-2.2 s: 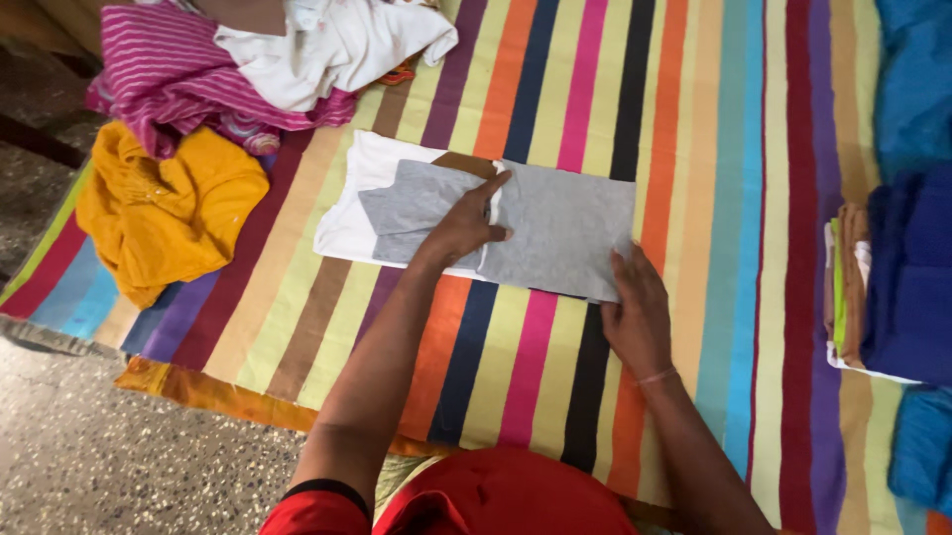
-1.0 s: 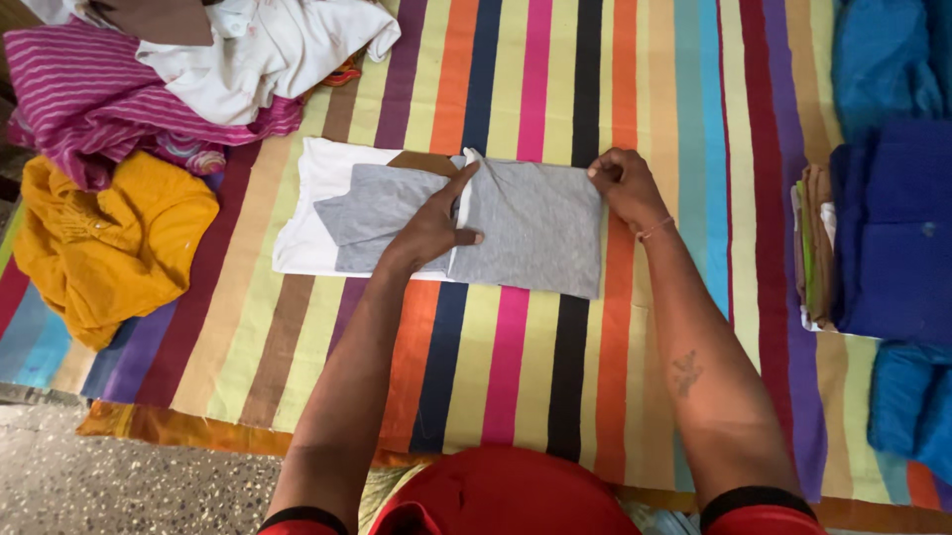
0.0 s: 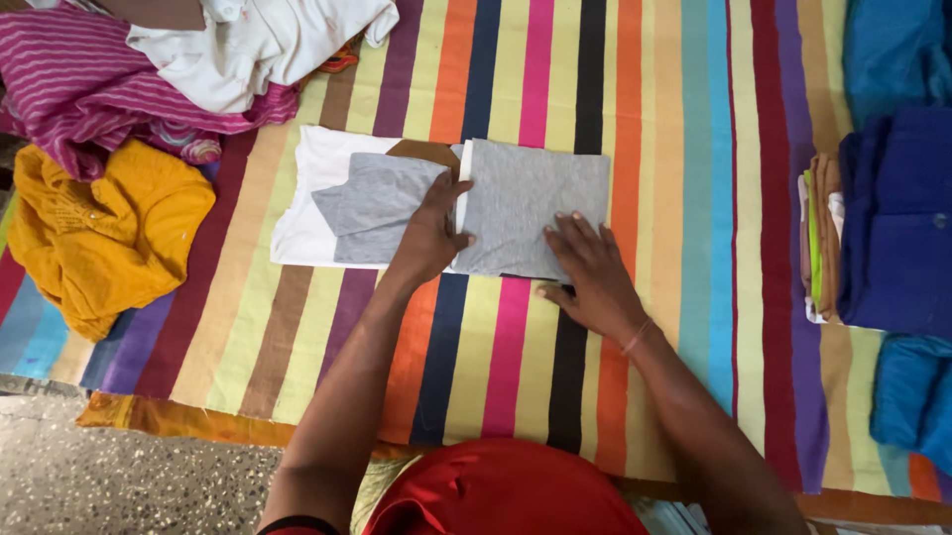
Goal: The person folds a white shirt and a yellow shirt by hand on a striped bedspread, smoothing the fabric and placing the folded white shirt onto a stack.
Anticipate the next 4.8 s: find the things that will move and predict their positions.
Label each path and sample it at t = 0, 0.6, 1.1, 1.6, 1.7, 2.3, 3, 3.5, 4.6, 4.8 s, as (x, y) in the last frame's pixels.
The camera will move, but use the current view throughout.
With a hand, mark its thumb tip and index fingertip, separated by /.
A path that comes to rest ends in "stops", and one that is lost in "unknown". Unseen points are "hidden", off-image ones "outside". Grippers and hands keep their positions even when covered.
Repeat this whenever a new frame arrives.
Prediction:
left hand: (471, 242)/(469, 184) (465, 239)/(469, 189) (542, 212)/(532, 168) (519, 187)/(502, 148) (502, 179)/(480, 144) (601, 292)/(608, 241) (572, 223)/(592, 193) (603, 170)/(598, 162) (537, 201)/(521, 159) (541, 202)/(514, 153)
right hand: (542, 283)/(551, 227) (557, 288)/(562, 240) (553, 205)/(574, 168) (546, 206)/(564, 171) (592, 183)/(613, 156) (604, 161)/(605, 160) (631, 173)/(630, 170) (563, 301)/(564, 282) (575, 202)/(605, 171) (607, 203)/(613, 210)

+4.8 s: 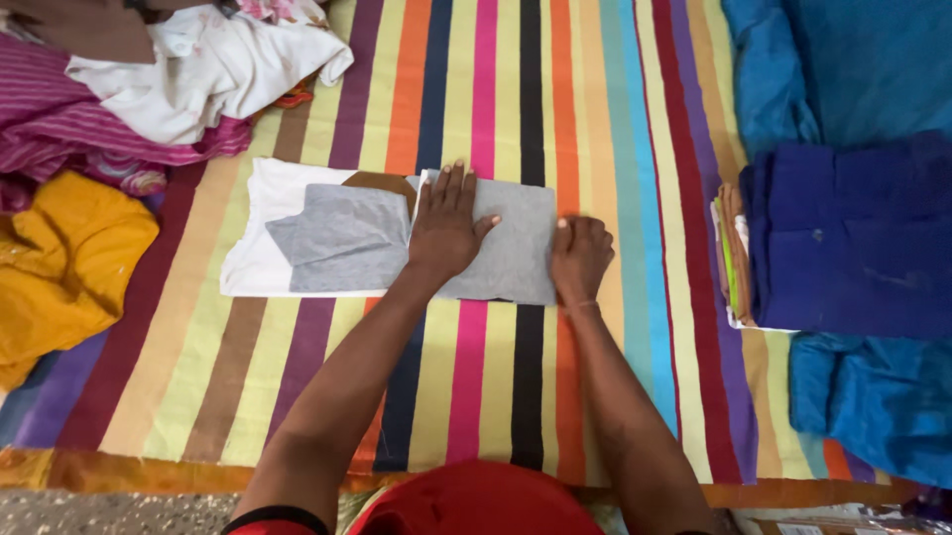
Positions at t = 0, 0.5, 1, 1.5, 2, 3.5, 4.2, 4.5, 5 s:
white and grey T-shirt: (393, 232) (405, 224) (485, 249) (543, 282) (547, 271) (471, 253) stops
left hand: (498, 216)/(470, 172) (499, 243)/(467, 195) (565, 290)/(533, 230) (616, 319)/(585, 255) (596, 247)/(592, 225) (410, 258)/(415, 191) (496, 269)/(492, 223) (504, 276)/(484, 225) (419, 333)/(422, 257)
right hand: (558, 216)/(564, 223) (531, 218)/(557, 213) (613, 252)/(616, 225) (672, 310)/(686, 272) (677, 277)/(684, 218) (457, 301)/(492, 230) (504, 248)/(527, 208) (529, 232)/(544, 199) (550, 308)/(524, 292)

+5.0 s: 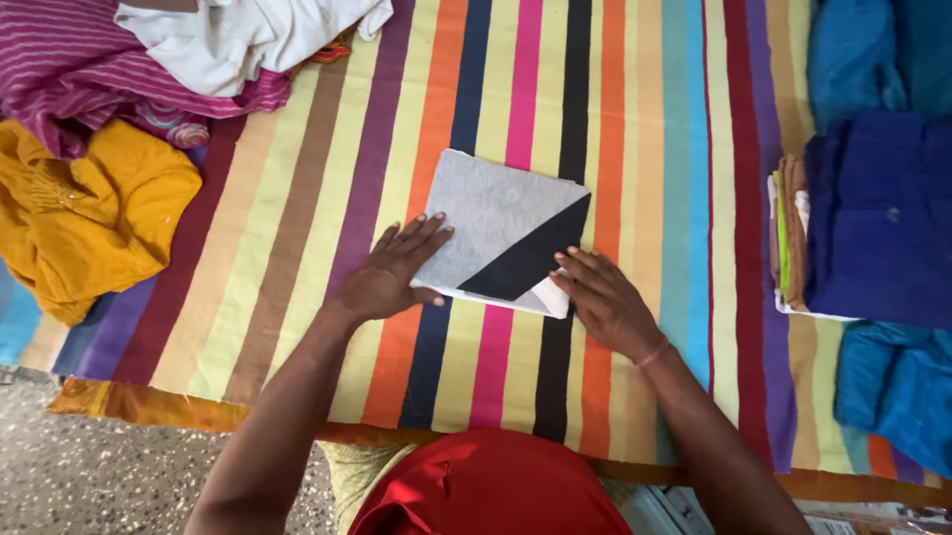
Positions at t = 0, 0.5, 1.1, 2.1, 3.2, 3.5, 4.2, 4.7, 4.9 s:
white and grey T-shirt: (503, 232) (505, 229) (508, 227) (547, 242) (540, 276) stops
left hand: (444, 306)/(451, 230) (448, 303)/(455, 233) (444, 234)/(446, 212) (506, 165)/(498, 160) (454, 224)/(463, 209) (446, 247)/(462, 241) (436, 220)/(455, 213) (457, 226)/(447, 222) (458, 220)/(448, 221)
right hand: (579, 290)/(553, 271) (583, 273)/(552, 253) (593, 219)/(582, 210) (600, 248)/(643, 213) (577, 353)/(596, 321) (514, 341)/(518, 322) (524, 327)/(525, 305) (563, 177)/(561, 173) (563, 180)/(566, 181)

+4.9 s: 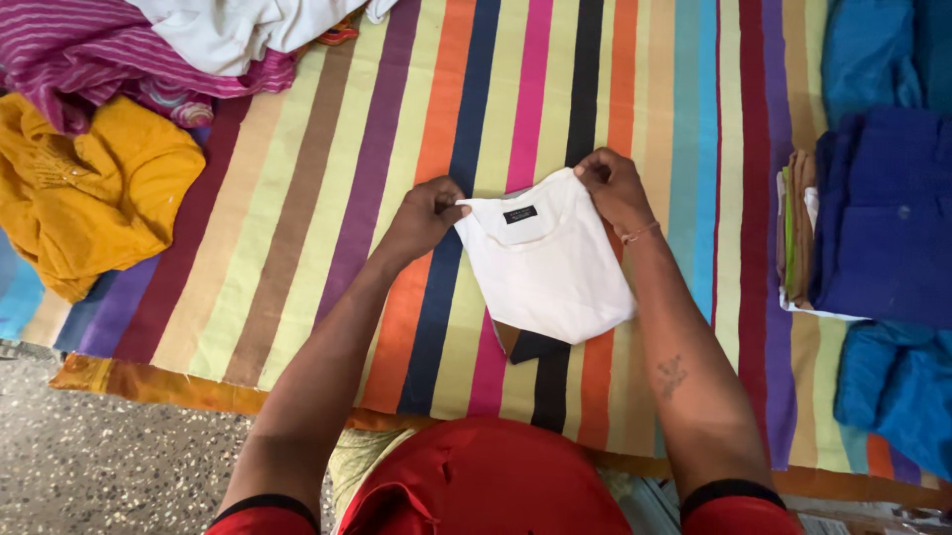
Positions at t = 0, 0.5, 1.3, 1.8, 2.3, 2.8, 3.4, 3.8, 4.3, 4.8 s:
white and grey T-shirt: (546, 265) (547, 264) (557, 270) (555, 280) (553, 276) (551, 279) (558, 281) stops
left hand: (468, 209)/(458, 209) (470, 202)/(462, 201) (473, 227)/(450, 191) (515, 343)/(497, 317) (524, 363)/(514, 363) (514, 371)/(501, 379) (512, 356)/(507, 330) (578, 341)/(574, 286) (564, 316)/(568, 261) (562, 289)/(572, 243)
right hand: (577, 170)/(579, 171) (578, 169)/(586, 167) (596, 180)/(607, 164) (610, 291)/(633, 264) (624, 306)/(634, 305) (625, 308)/(637, 310) (620, 306)/(644, 264) (562, 302)/(575, 256) (555, 311)/(580, 253) (541, 331)/(573, 269)

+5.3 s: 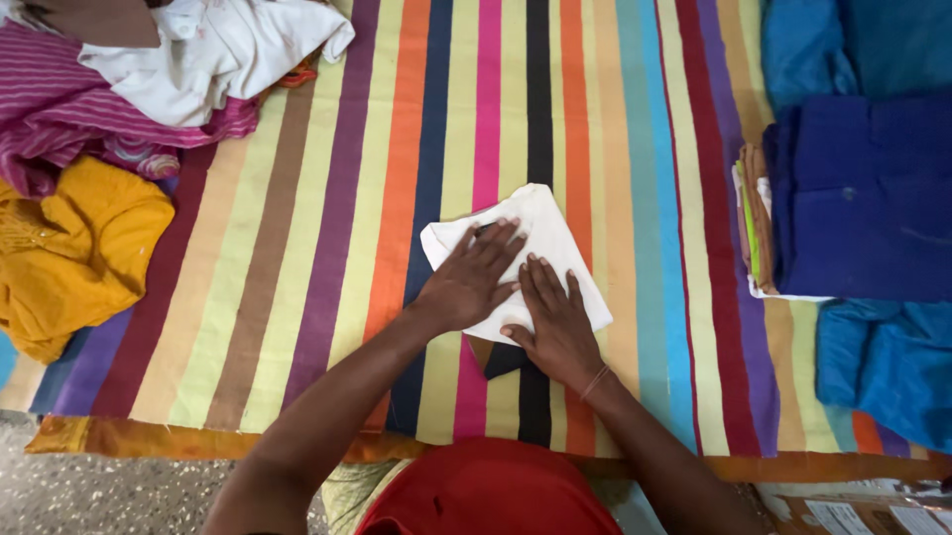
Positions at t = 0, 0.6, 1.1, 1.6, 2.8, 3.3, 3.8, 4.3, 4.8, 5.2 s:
white and grey T-shirt: (516, 276) (513, 278) (511, 279) (514, 279) (548, 287) (897, 183) (951, 194) outside (890, 174) hidden
left hand: (514, 283)/(520, 234) (443, 234)/(426, 232) (445, 228)/(424, 227) (438, 235)/(407, 219) (495, 324)/(472, 252) (763, 235)/(757, 126) (857, 225)/(854, 134) (690, 252)/(703, 189) (657, 298)/(661, 274) (607, 306)/(608, 297)
right hand: (498, 327)/(526, 265) (571, 286)/(600, 259) (562, 283)/(588, 274) (568, 280)/(587, 274) (590, 294)/(581, 242) (930, 210)/outside outside (889, 193)/(923, 156) (580, 190)/(597, 152) (521, 176)/(535, 150)

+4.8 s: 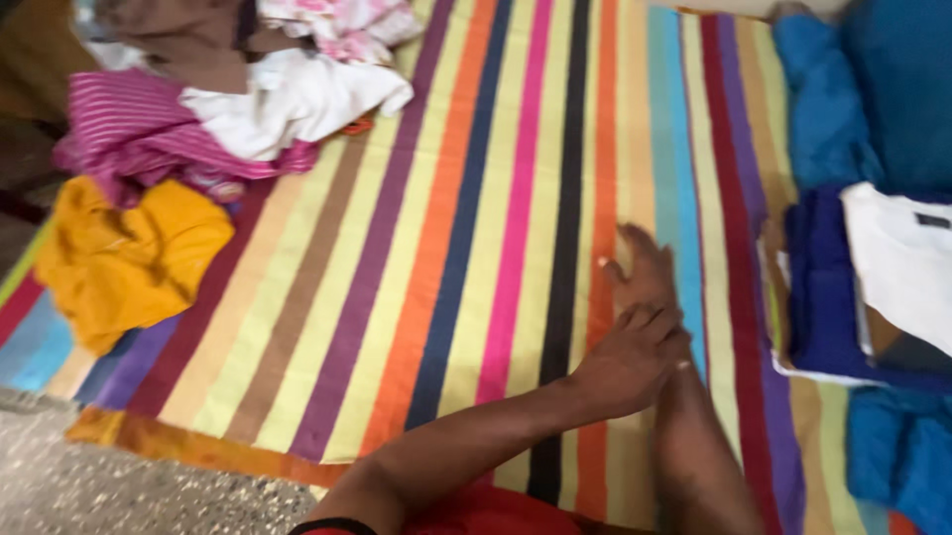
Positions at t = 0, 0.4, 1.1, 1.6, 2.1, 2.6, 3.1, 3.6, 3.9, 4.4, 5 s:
yellow shirt: (131, 257) (131, 257) (131, 257) (131, 257) (131, 257) (131, 257) (131, 257) (131, 257) (131, 257) (129, 245) (185, 252)
left hand: (677, 369)/(682, 347) (627, 373)/(628, 364) (622, 373)/(616, 356) (619, 367)/(610, 339) (406, 259)/(393, 240) (274, 197)/(254, 179) (290, 99)/(259, 80) (289, 88)/(253, 74) (265, 99)/(250, 89) (202, 249)/(163, 238) (317, 232)/(301, 230)
right hand: (609, 260)/(627, 227) (555, 243)/(569, 221) (554, 243)/(567, 220) (552, 243)/(566, 218) (548, 245)/(565, 218) (551, 244)/(566, 219) (549, 246)/(565, 222) (551, 246)/(565, 221) (551, 246)/(567, 222) (551, 248)/(567, 223) (535, 273)/(542, 248)

